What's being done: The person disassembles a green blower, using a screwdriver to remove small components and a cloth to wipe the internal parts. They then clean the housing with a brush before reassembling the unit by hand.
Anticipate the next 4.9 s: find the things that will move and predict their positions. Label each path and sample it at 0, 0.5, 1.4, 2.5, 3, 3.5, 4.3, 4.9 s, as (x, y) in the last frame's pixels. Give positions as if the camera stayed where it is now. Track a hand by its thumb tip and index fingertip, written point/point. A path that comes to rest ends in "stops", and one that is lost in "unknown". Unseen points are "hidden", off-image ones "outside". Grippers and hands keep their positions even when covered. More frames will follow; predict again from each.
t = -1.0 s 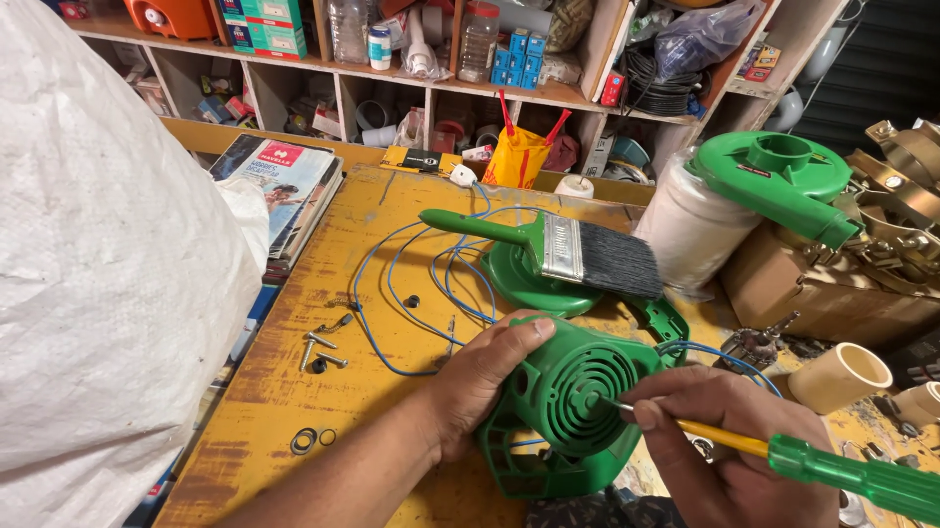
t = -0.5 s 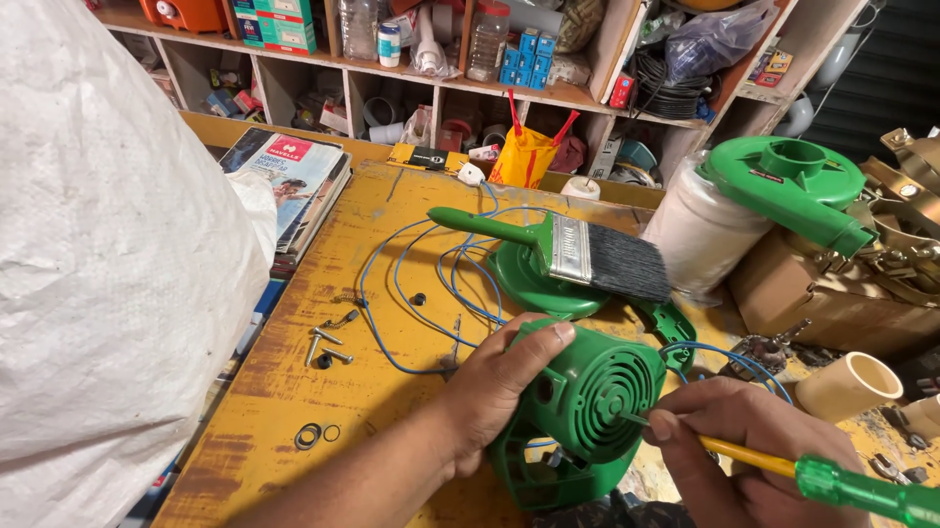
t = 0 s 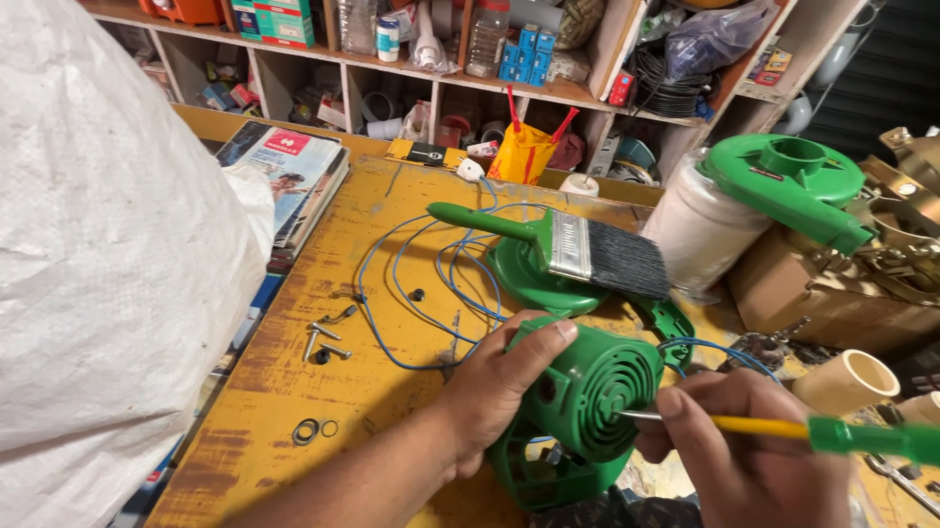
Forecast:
green blower motor housing: (582, 405) (582, 408) (584, 409) (585, 409) (588, 412) (592, 414) (595, 419) (596, 424)
green and yellow screwdriver: (805, 431) (746, 505) (795, 493) (788, 480) (789, 478) (853, 516) (861, 526) (881, 480)
left hand: (564, 328)/(576, 339) (565, 332)/(575, 345) (560, 324)/(584, 352) (561, 327)/(583, 348) (564, 328)/(583, 348) (573, 336)/(583, 349) (592, 354)/(597, 344) (593, 359)/(598, 345)
right hand: (674, 406)/(683, 425) (651, 412)/(674, 412) (656, 424)/(695, 435) (645, 423)/(670, 442) (665, 405)/(667, 418) (712, 421)/(731, 426) (685, 442)/(718, 448) (707, 460)/(728, 457)

